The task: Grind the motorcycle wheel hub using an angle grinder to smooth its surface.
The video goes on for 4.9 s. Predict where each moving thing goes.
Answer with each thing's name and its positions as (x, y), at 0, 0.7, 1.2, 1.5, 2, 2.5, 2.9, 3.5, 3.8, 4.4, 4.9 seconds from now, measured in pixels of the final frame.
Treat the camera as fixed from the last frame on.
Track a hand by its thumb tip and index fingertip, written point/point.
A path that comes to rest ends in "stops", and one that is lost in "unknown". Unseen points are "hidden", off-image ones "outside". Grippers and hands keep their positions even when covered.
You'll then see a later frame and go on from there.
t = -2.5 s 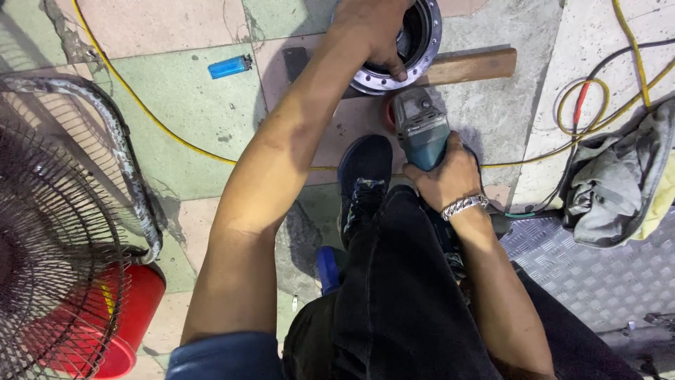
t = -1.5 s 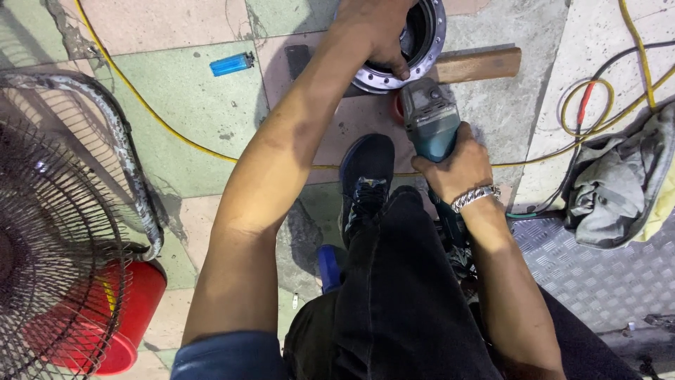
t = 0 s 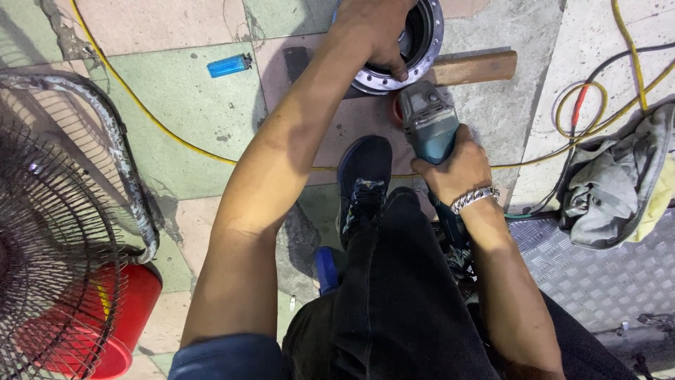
teal angle grinder: (436, 145) (458, 154) (436, 148) (432, 146) (430, 143) (435, 141) (436, 140) (434, 139) (430, 140) (428, 140) (423, 142)
left hand: (404, 83)/(416, 4) (404, 81)/(416, 5) (404, 81)/(413, 9) (403, 81)/(414, 8) (403, 78)/(417, 6) (403, 79)/(416, 6) (397, 80)/(410, 11) (396, 80)/(402, 22) (394, 79)/(400, 24) (394, 80)/(397, 26) (394, 80)/(400, 20)
right hand: (414, 163)/(448, 140) (434, 171)/(466, 144) (412, 167)/(447, 137) (410, 165)/(445, 137) (409, 164)/(446, 139) (413, 161)/(447, 136) (414, 158)/(450, 133) (411, 159)/(450, 130) (408, 161)/(450, 131) (409, 161)/(448, 127) (402, 162)/(449, 126)

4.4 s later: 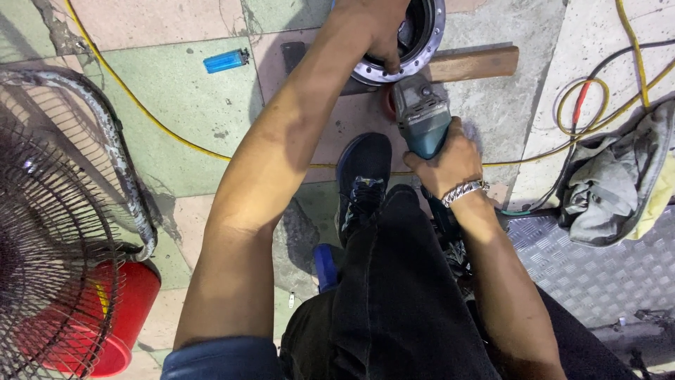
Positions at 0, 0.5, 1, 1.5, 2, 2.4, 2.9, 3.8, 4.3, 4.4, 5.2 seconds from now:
teal angle grinder: (427, 137) (422, 140) (432, 136) (436, 134) (503, 176) (577, 232) (559, 219) (537, 224) (527, 216) (529, 215) (523, 216)
silver motorcycle wheel hub: (388, 30) (387, 29) (389, 29) (390, 28) (363, 43) (363, 43) (363, 43) (458, 80) (458, 78) (460, 75) (452, 95)
wooden-handled hammer: (401, 71) (401, 71) (401, 71) (401, 71) (401, 71) (392, 103) (469, 138) (462, 130) stops
left hand: (393, 76)/(397, 21) (393, 76)/(399, 15) (389, 76)/(401, 16) (392, 77)/(401, 14) (420, 105)/(434, 64) (418, 96)/(420, 73) (480, 141)/(497, 120) (487, 154)/(542, 74) (517, 138)/(544, 71) (514, 136)/(544, 72) (484, 156)/(547, 86)
right hand: (408, 159)/(448, 125) (401, 160)/(449, 123) (409, 155)/(445, 127) (415, 153)/(450, 126) (481, 192)/(512, 156) (552, 233)/(573, 221) (545, 218)/(554, 202) (527, 222)/(539, 208) (514, 220)/(530, 201) stops

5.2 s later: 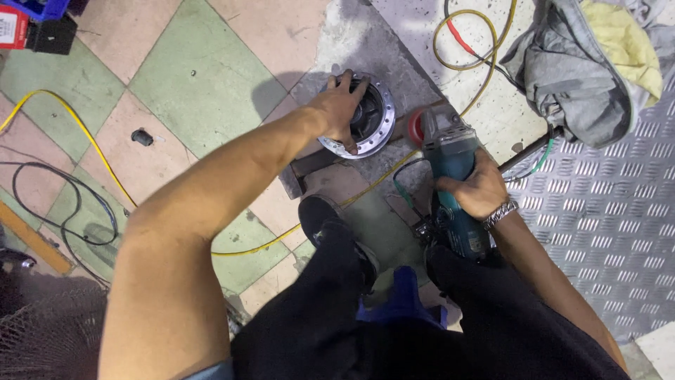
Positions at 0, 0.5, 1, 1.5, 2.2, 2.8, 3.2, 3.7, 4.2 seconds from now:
teal angle grinder: (454, 171) (443, 185) (412, 191) (396, 197) (403, 192) (409, 188) (423, 182) (409, 189) (436, 168)
right hand: (440, 178)/(461, 150) (430, 207)/(443, 170) (400, 209)/(423, 178) (386, 216)/(407, 182) (390, 209)/(417, 174) (396, 206)/(420, 172) (408, 200)/(434, 170) (395, 208)/(420, 173) (419, 184)/(439, 160)

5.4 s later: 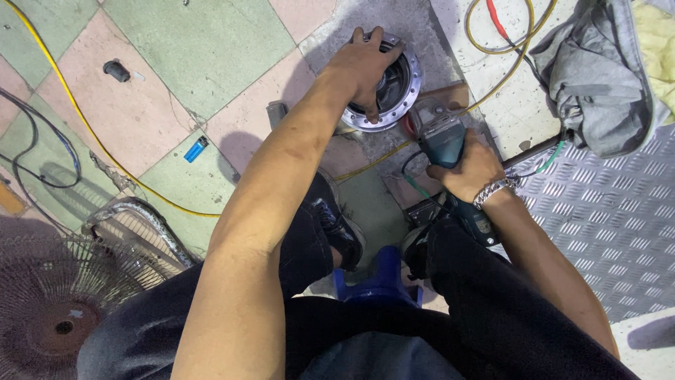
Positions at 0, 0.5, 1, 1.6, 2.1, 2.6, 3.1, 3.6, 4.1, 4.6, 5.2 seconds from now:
teal angle grinder: (449, 156) (467, 150) (459, 153) (455, 152) (454, 151) (453, 153) (461, 153) (449, 156) (436, 167) (431, 169) (430, 171)
right hand: (429, 172)/(462, 137) (445, 164)/(474, 135) (440, 170)/(469, 141) (436, 169)/(462, 142) (434, 169)/(461, 144) (432, 170)/(460, 145) (441, 171)/(466, 141) (431, 173)/(454, 145) (418, 183)/(447, 158) (414, 186)/(443, 161) (411, 186)/(442, 161)

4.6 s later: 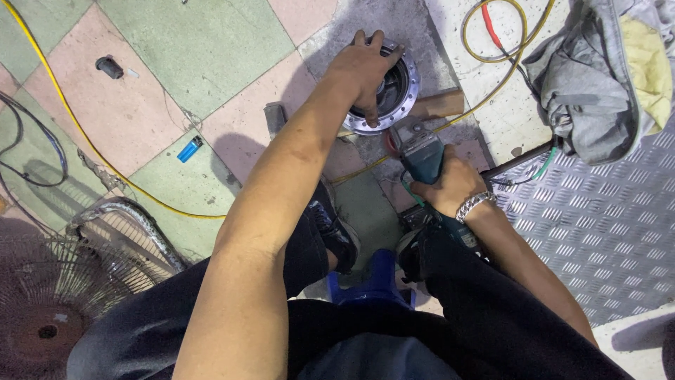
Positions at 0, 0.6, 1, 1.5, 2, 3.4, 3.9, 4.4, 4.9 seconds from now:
teal angle grinder: (428, 173) (427, 175) (428, 173) (430, 174) (428, 174) (443, 167) (465, 169) (456, 175) (431, 168)
left hand: (374, 129)/(403, 45) (374, 130)/(401, 47) (375, 129)/(401, 47) (375, 129)/(402, 47) (375, 128)/(402, 46) (374, 129)/(402, 46) (344, 103)/(411, 71) (369, 124)/(401, 45) (365, 123)/(400, 45)
right hand: (412, 190)/(440, 165) (408, 190)/(438, 166) (412, 190)/(438, 166) (412, 191)/(440, 166) (410, 190)/(439, 165) (416, 178)/(454, 155) (447, 182)/(461, 150) (438, 185)/(452, 167) (411, 183)/(431, 155)

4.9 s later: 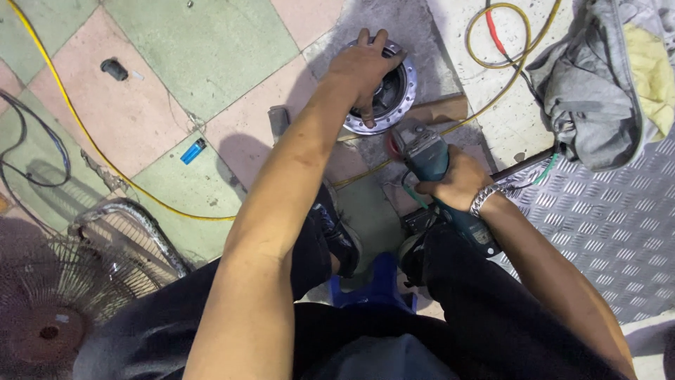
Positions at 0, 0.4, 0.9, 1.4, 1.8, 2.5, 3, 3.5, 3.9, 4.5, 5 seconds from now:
teal angle grinder: (435, 173) (430, 168) (431, 166) (432, 167) (430, 170) (427, 172) (443, 169) (432, 170) (427, 170) (426, 170) (421, 178)
right hand: (414, 188)/(434, 161) (407, 186)/(433, 153) (411, 182)/(434, 153) (409, 183)/(435, 153) (407, 186)/(435, 158) (406, 189)/(436, 163) (423, 185)/(449, 156) (410, 185)/(438, 156) (405, 186)/(433, 160) (405, 187)/(435, 159) (407, 197)/(424, 170)

